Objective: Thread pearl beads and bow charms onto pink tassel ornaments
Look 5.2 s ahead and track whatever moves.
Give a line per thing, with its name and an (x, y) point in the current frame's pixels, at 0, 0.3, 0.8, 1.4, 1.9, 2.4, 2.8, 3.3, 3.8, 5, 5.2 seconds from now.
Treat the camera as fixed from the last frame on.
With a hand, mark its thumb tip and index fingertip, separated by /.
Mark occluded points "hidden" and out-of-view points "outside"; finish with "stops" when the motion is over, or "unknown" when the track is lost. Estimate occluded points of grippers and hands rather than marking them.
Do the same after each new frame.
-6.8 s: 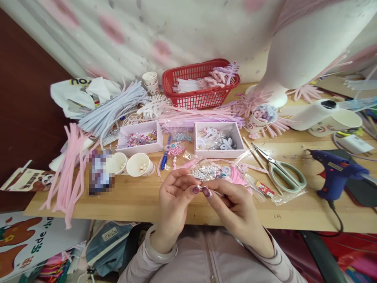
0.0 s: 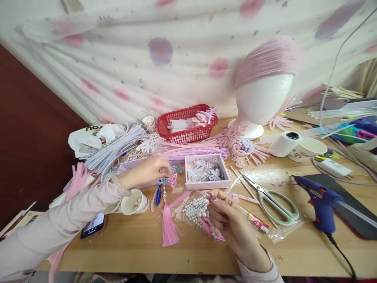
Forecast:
pink tassel ornament with bow charm and loose cord: (212, 229) (211, 227) (210, 226) (210, 226) (211, 229) (213, 230) (207, 226) (215, 206) (214, 207) (217, 206) (218, 205)
small clear bag of pink beads: (171, 180) (171, 180) (173, 182) (177, 188) (176, 188) (179, 180) stops
left hand: (167, 173)/(168, 178) (164, 176)/(165, 178) (166, 174)/(174, 180) (173, 181)/(177, 186) (171, 186)/(175, 187) (172, 171)/(173, 173) (156, 174)/(156, 178) (179, 210)/(181, 210) (184, 210)/(181, 210) (190, 209)/(186, 208) (186, 208)/(185, 203)
right hand: (210, 197)/(212, 202) (210, 195)/(213, 201) (207, 192)/(209, 197) (207, 192)/(210, 198) (207, 192)/(212, 201) (210, 194)/(213, 200) (208, 199)/(206, 204) (187, 221)/(188, 229) (188, 222)/(187, 230) (192, 220)/(189, 225) (193, 220)/(191, 225)

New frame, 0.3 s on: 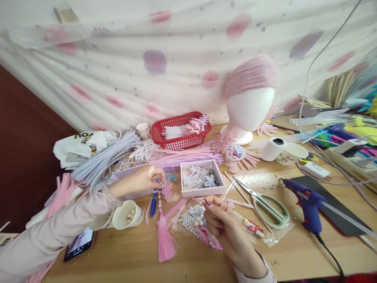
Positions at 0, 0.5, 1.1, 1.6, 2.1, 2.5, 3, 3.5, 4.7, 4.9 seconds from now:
pink tassel ornament with bow charm and loose cord: (209, 237) (208, 235) (208, 235) (209, 239) (211, 239) (206, 235) (212, 214) (211, 214) (214, 214) (215, 213)
small clear bag of pink beads: (166, 189) (169, 190) (173, 196) (172, 197) (175, 188) stops
left hand: (160, 185)/(161, 186) (161, 183)/(170, 188) (168, 189)/(173, 194) (167, 194)/(171, 195) (167, 179)/(169, 181) (153, 184)/(152, 188) (176, 220)/(179, 220) (181, 220)/(178, 220) (188, 219)/(183, 218) (183, 217)/(182, 212)
right hand: (206, 203)/(209, 208) (204, 200)/(206, 205) (204, 200)/(207, 206) (204, 200)/(208, 208) (207, 201)/(210, 208) (205, 207)/(203, 212) (185, 232)/(186, 240) (185, 233)/(185, 241) (190, 230)/(187, 236) (191, 230)/(189, 236)

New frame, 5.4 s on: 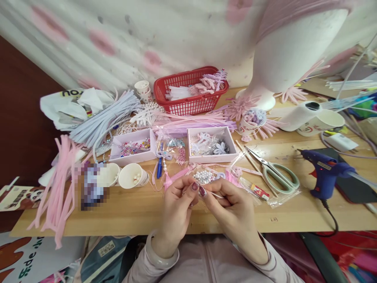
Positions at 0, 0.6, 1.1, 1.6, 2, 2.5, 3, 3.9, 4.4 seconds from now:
left hand: (199, 182)/(197, 188) (191, 178)/(196, 180) (195, 182)/(194, 185) (193, 185)/(194, 191) (189, 187)/(189, 200) (182, 186)/(188, 201) (189, 191)/(191, 204) (183, 179)/(182, 177) (187, 178)/(193, 171)
right hand: (200, 191)/(200, 198) (202, 189)/(203, 195) (201, 193)/(199, 193) (196, 195)/(197, 198) (197, 198)/(193, 194) (198, 197)/(195, 201) (195, 198)/(192, 195) (199, 194)/(195, 196) (200, 190)/(194, 192)

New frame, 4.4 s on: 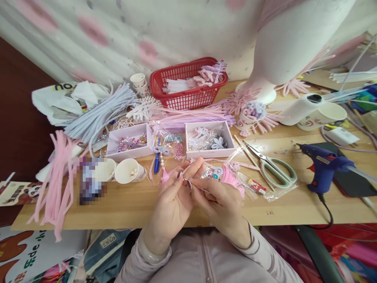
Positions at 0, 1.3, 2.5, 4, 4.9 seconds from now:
left hand: (183, 173)/(189, 165) (186, 174)/(193, 165) (189, 178)/(189, 179) (190, 182)/(191, 181) (189, 177)/(199, 176)

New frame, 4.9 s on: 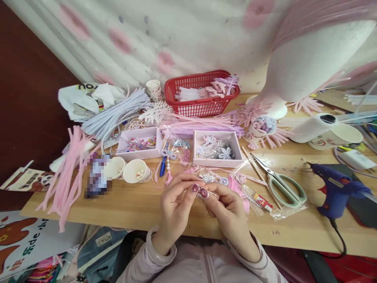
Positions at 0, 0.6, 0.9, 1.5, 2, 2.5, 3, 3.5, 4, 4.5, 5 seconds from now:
pink tassel ornament with bow charm and loose cord: (235, 189) (237, 189) (238, 189) (236, 193) (239, 193) (242, 193) (242, 193) (245, 195) (238, 200) (218, 207) (220, 210)
left hand: (196, 184)/(207, 185) (192, 184)/(204, 184) (194, 189)/(205, 183) (193, 183)/(197, 197) (196, 179)/(204, 185) (198, 183)/(199, 183) (198, 181)/(199, 191) (184, 172)/(189, 172) (192, 182)/(194, 183) (152, 168)/(158, 171) (220, 193)/(227, 193)
right hand: (201, 189)/(196, 195) (203, 187)/(197, 192) (201, 189)/(197, 192) (198, 189)/(197, 197) (204, 187)/(197, 192) (207, 188)/(198, 192) (203, 190)/(199, 195) (210, 187)/(206, 191) (203, 193)/(201, 197) (216, 190)/(213, 193) (221, 195)/(213, 176)

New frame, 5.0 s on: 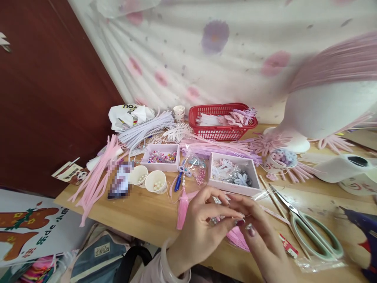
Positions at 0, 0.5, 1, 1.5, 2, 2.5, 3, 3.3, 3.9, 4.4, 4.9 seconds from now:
pink tassel ornament with bow charm and loose cord: (237, 235) (234, 227) (251, 222) (253, 223) (256, 229) (256, 229) (257, 224) (259, 226) stops
pink tassel ornament with pearls and lilac bow: (183, 207) (183, 207) (191, 218) (187, 216) (189, 222) (189, 221) (194, 217) (190, 217) (189, 221) (189, 219) (190, 217)
left hand: (237, 217)/(244, 218) (196, 199)/(204, 200) (194, 195)/(193, 187) (185, 190)/(187, 185) (188, 192)/(190, 192) (192, 191)/(194, 193) (197, 196)/(205, 201) (198, 203)/(206, 213) (198, 201)/(201, 208) (194, 197)/(193, 206) (193, 187)/(193, 188)
right hand: (238, 220)/(230, 199) (236, 217)/(237, 232) (224, 212)/(233, 232) (228, 218)/(228, 226) (274, 221)/(269, 225) (278, 216)/(274, 223) (228, 220)/(223, 224) (227, 222)/(221, 223) (227, 223)/(223, 226) (226, 219)/(218, 218) (230, 216)/(223, 214)

